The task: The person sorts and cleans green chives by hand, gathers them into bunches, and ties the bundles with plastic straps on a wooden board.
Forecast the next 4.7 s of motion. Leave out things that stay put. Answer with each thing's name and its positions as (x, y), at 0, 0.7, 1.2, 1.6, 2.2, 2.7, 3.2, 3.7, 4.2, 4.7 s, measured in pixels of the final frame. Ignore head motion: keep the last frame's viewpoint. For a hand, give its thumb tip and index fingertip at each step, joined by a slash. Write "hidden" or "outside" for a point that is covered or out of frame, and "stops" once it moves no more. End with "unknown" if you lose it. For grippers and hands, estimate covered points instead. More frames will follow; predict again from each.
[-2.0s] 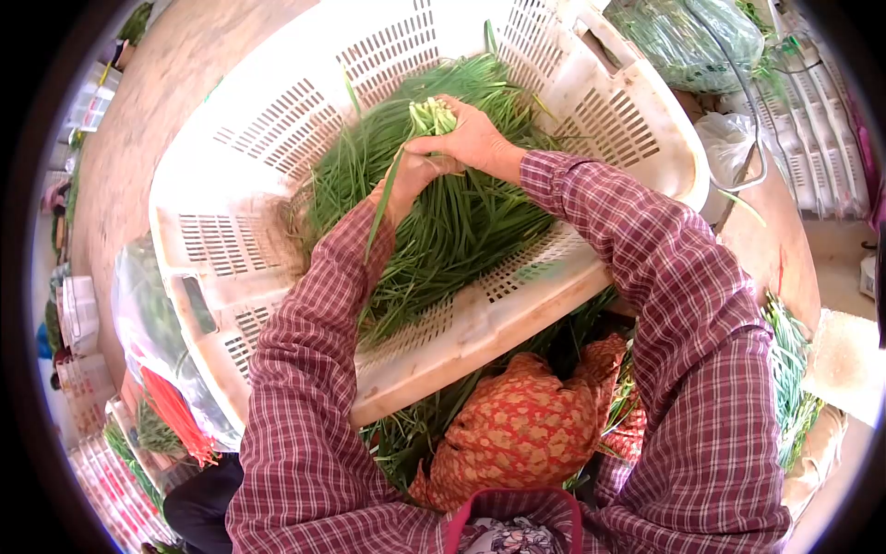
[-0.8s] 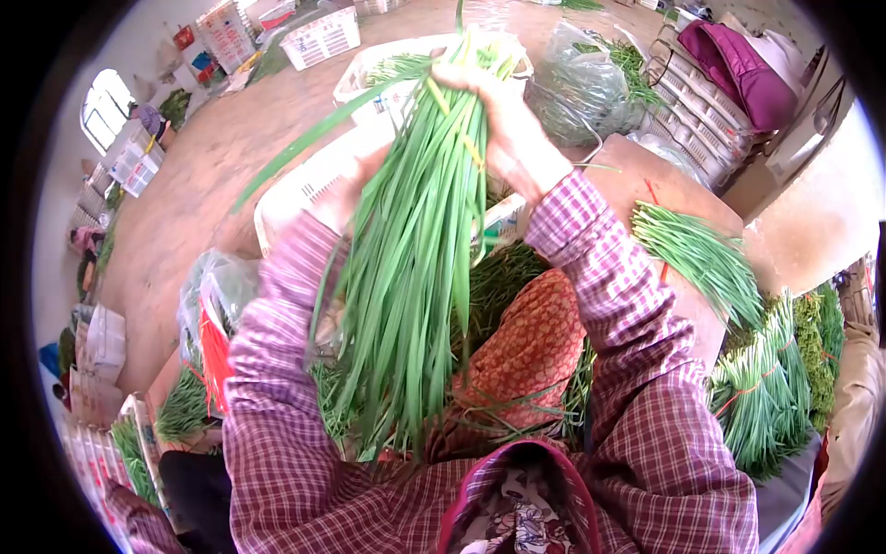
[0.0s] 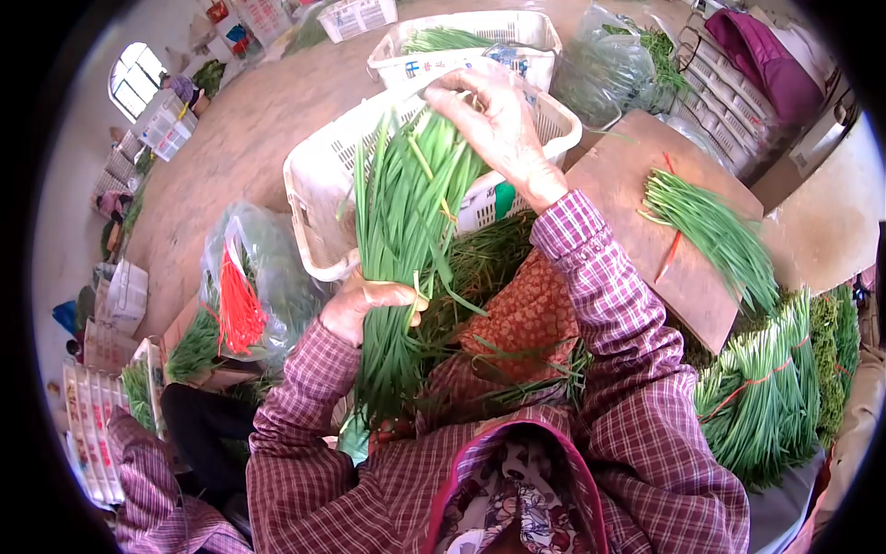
loose bunch of green chives: (397, 242) (375, 237) (361, 232) (355, 227) (354, 221) (338, 231) (354, 249) (363, 254) (347, 259) (349, 255)
left hand: (405, 294)/(413, 275) (382, 280)/(381, 248) (363, 279)/(360, 244) (343, 253)/(332, 211) (342, 242)/(329, 193) (313, 245)/(318, 198) (313, 248)/(339, 204) (313, 247)/(343, 210) (301, 261)/(312, 218) (315, 257)/(316, 212)
right hand: (429, 100)/(434, 87) (419, 154)/(439, 141) (445, 150)/(464, 121) (521, 129)/(530, 125) (427, 187)/(427, 173) (542, 155)/(549, 150) (435, 172)/(443, 162) (407, 182)/(415, 162) (508, 167)/(520, 152) (484, 168)/(487, 163)

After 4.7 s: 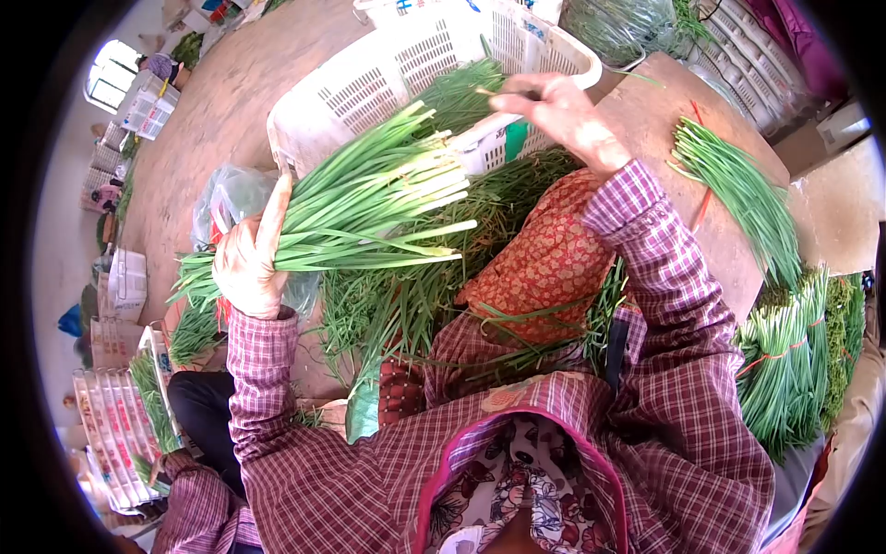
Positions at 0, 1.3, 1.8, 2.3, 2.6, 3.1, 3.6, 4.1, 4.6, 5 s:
loose bunch of green chives: (332, 222) (325, 192) (322, 197) (297, 190) (316, 189) (343, 202) (329, 213) (329, 211) (340, 213) (338, 210)
left hand: (294, 228)/(286, 178) (287, 209)/(290, 154) (292, 207)/(291, 153) (309, 239)/(301, 207) (339, 246)/(343, 218) (359, 258)/(363, 219) (343, 271)/(351, 250) (339, 270)/(355, 255) (356, 271)/(360, 239) (355, 264)/(354, 231)
right hand: (492, 106)/(495, 100) (438, 134)/(442, 121) (416, 157)/(414, 137) (511, 135)/(507, 123) (437, 105)/(441, 82) (393, 110)/(394, 88) (597, 4)/(578, 0) (447, 101)/(456, 90) (394, 87)/(411, 51) (391, 114)/(412, 76)

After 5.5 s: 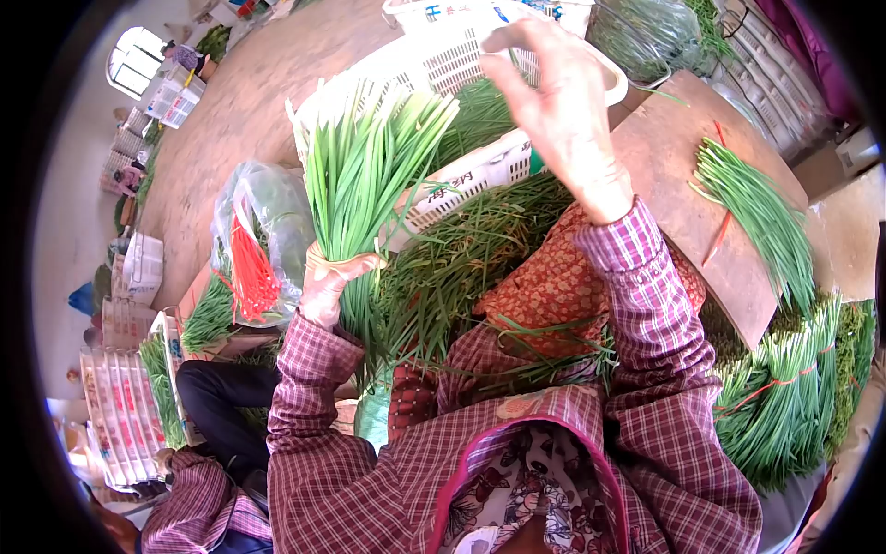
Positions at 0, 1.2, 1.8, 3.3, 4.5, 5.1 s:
loose bunch of green chives: (352, 211) (345, 210) (367, 213) (449, 250) (438, 256) (386, 191)
left hand: (370, 266)/(367, 235) (361, 259)/(357, 228) (386, 248)/(378, 219) (351, 204)/(404, 153) (219, 160)/(231, 153) (265, 92)/(277, 65)
right hand: (481, 61)/(497, 45) (478, 101)/(461, 96) (397, 143)/(413, 119) (472, 278)/(448, 237) (635, 18)/(621, 20) (311, 31)/(328, 14)

